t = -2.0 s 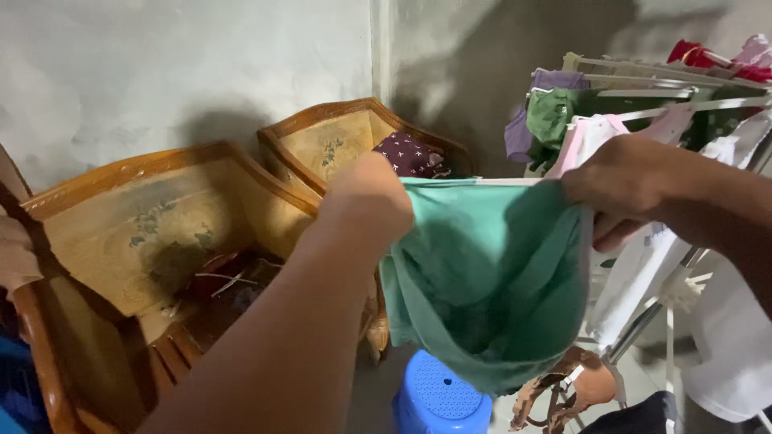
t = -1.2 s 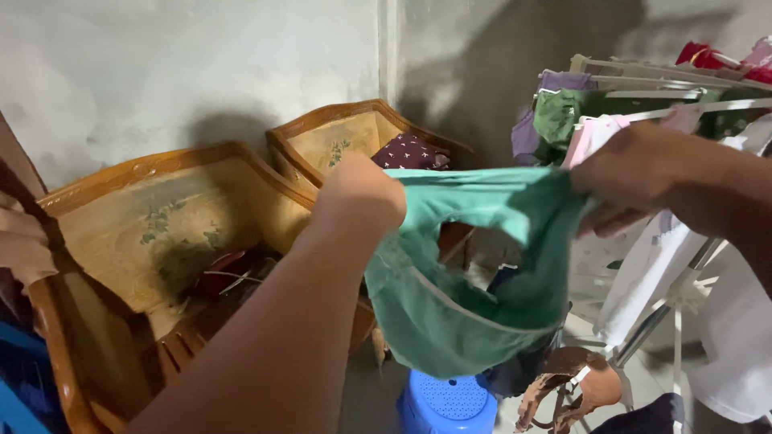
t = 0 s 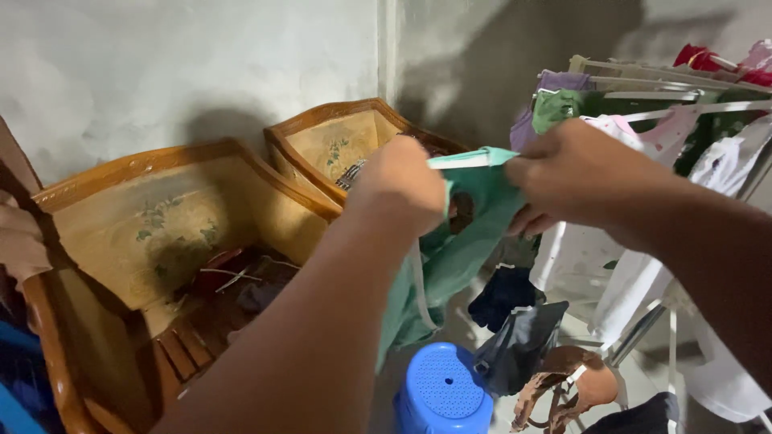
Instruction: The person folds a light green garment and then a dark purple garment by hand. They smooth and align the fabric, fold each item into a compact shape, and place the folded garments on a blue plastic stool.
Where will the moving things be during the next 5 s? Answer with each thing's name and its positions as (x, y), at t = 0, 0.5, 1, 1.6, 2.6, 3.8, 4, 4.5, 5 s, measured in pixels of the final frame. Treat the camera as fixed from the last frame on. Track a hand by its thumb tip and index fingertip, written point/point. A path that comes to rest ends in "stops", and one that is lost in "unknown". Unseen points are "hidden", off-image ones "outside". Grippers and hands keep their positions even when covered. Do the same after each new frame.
light green garment: (449, 247) (463, 255) (476, 264) (440, 265) (443, 283) (513, 254) (498, 215) (424, 294) (489, 243)
left hand: (424, 185)/(422, 192) (385, 183)/(382, 187) (371, 218)/(377, 214) (456, 175)/(458, 137) (458, 180)/(435, 189) (386, 209)/(388, 210) (368, 196)/(384, 195) (450, 171)/(449, 184) (469, 143)/(512, 149)
right hand: (521, 179)/(509, 214) (551, 234)/(543, 270) (556, 170)/(583, 210) (482, 191)/(477, 230) (497, 174)/(505, 196) (561, 141)/(553, 143) (597, 144)/(592, 143) (467, 205)/(461, 230) (503, 156)/(487, 163)

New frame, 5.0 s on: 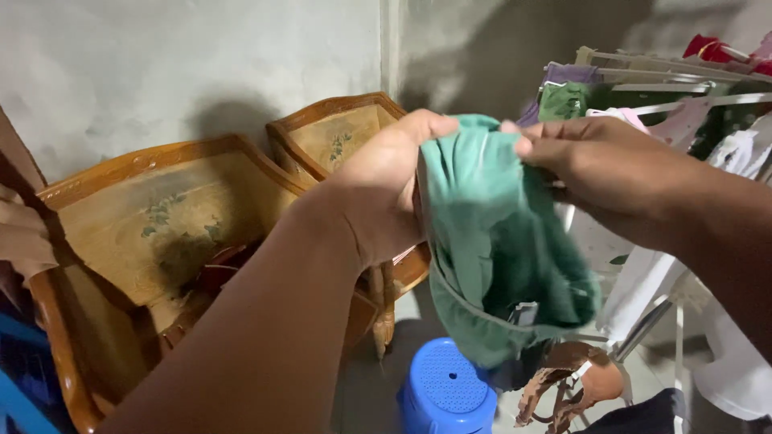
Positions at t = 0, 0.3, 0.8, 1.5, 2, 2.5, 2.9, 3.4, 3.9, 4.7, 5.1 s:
light green garment: (497, 239) (444, 243) (520, 216) (445, 260) (496, 242) (474, 243) (485, 236) (533, 248) (497, 223) (473, 234) (508, 231)
left hand: (477, 137)/(521, 142) (434, 108)/(463, 132) (521, 218)/(432, 174) (512, 154)/(510, 187) (477, 171)/(421, 165) (496, 154)/(517, 195) (474, 208)/(464, 168) (456, 237)/(461, 250) (434, 156)/(451, 180) (440, 157)/(431, 140) (379, 202)/(396, 174)
right hand: (512, 149)/(494, 157) (499, 106)/(459, 170) (560, 67)/(564, 76) (503, 155)/(494, 182) (528, 134)/(506, 164) (520, 189)/(509, 244) (511, 142)/(491, 171) (550, 116)/(545, 133) (562, 143)/(550, 159) (471, 170)/(494, 194) (535, 76)/(529, 108)

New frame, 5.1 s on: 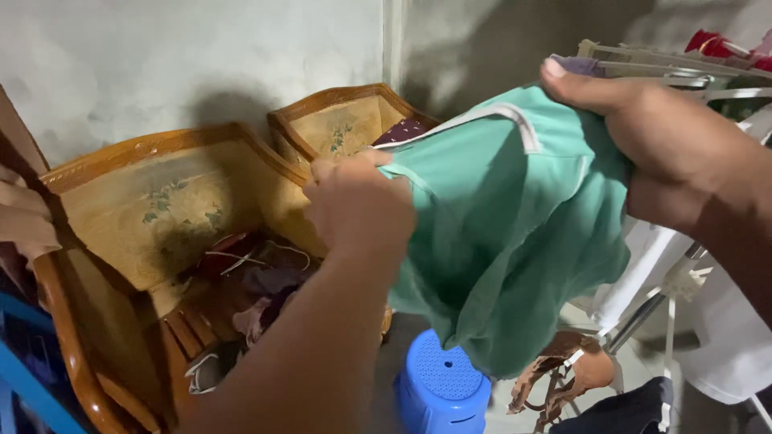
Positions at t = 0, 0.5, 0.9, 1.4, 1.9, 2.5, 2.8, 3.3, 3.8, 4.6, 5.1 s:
light green garment: (507, 223) (536, 213) (476, 310) (487, 257) (491, 280) (487, 261) (487, 239) (469, 249) (458, 260) (464, 249) (544, 290)
left hand: (378, 191)/(396, 164) (385, 212)/(383, 196) (459, 188)/(436, 208) (391, 186)/(388, 187) (432, 189)/(431, 202) (373, 212)/(381, 207) (358, 213)/(353, 190) (355, 243)/(357, 230) (334, 247)/(334, 236) (394, 201)/(399, 196) (508, 177)/(481, 168)
right hand: (539, 66)/(531, 98) (647, 62)/(631, 77) (505, 225)/(482, 233) (546, 153)/(528, 176) (559, 222)/(540, 222) (550, 156)/(543, 181) (603, 167)/(579, 164) (548, 181)/(534, 183) (545, 181)/(524, 178) (517, 166)/(503, 149) (512, 155)/(502, 151)

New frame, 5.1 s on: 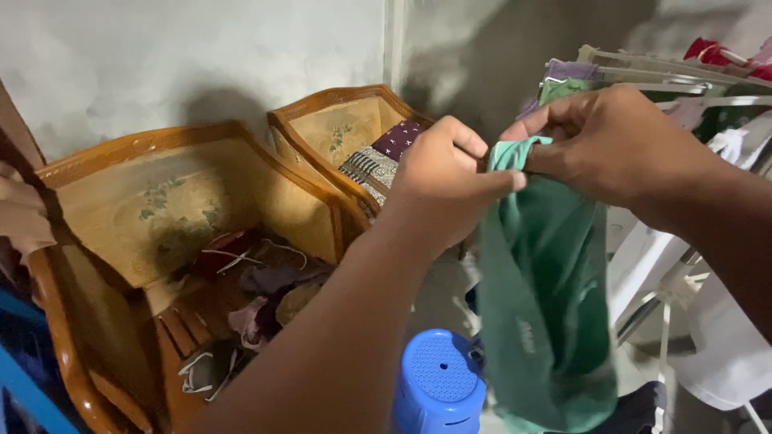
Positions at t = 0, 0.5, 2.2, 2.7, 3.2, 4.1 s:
light green garment: (545, 289) (475, 246) (503, 259) (452, 290) (481, 229) (482, 213)
left hand: (512, 178)/(485, 168) (504, 164)/(507, 142) (392, 186)/(404, 177) (437, 199)/(451, 193) (421, 171)/(406, 176) (494, 75)/(510, 129)
right hand: (515, 156)/(505, 152) (540, 147)/(563, 134) (579, 171)/(588, 204) (501, 195)/(486, 223) (568, 148)/(551, 154) (524, 89)/(495, 125)

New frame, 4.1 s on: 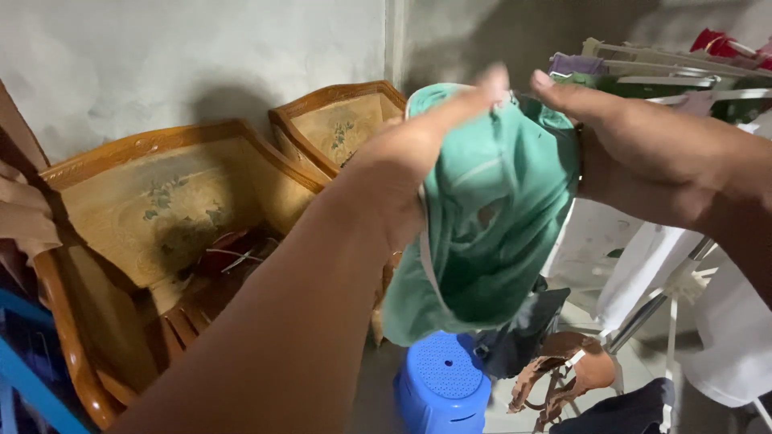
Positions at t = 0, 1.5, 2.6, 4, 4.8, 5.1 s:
light green garment: (485, 211) (472, 227) (488, 241) (483, 234) (445, 231) (437, 233)
left hand: (497, 70)/(513, 126) (477, 88)/(473, 142) (492, 127)/(482, 169) (502, 104)/(522, 158) (452, 95)/(457, 128) (458, 100)/(450, 140)
right hand: (528, 84)/(498, 122) (498, 109)/(484, 142) (554, 61)/(541, 79) (507, 83)/(478, 113) (476, 119)/(477, 115) (483, 113)/(481, 120)

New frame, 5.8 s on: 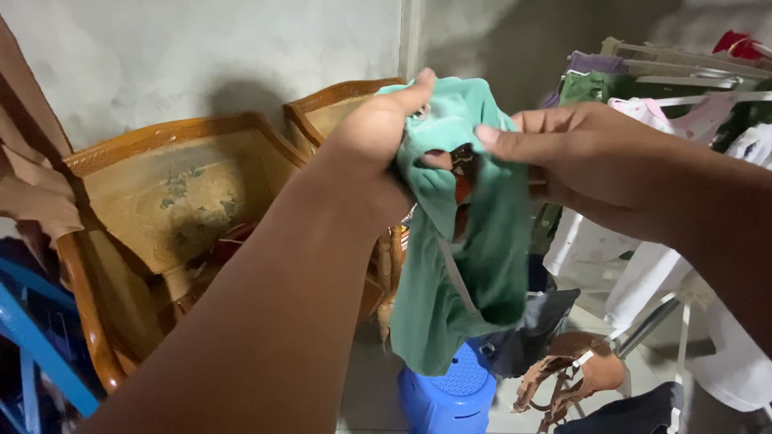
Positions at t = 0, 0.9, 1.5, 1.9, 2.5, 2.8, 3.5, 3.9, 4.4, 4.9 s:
light green garment: (464, 229) (498, 259) (512, 252) (525, 250) (468, 253) (468, 214) (471, 244) (452, 232) (490, 237) (503, 213)
left hand: (435, 69)/(444, 102) (478, 158)/(483, 136) (539, 135)/(505, 170) (549, 187)/(499, 190) (474, 109)/(469, 143) (434, 111)/(440, 140) (488, 133)/(434, 148) (426, 85)/(487, 144) (444, 128)/(432, 148) (428, 108)/(414, 145)
right hand: (481, 128)/(461, 167) (508, 122)/(481, 155) (513, 128)/(498, 146) (524, 141)/(505, 148) (493, 159)/(502, 192) (516, 139)/(503, 149) (518, 195)/(493, 189) (527, 165)/(507, 184) (506, 176)/(492, 193) (554, 187)/(563, 187)

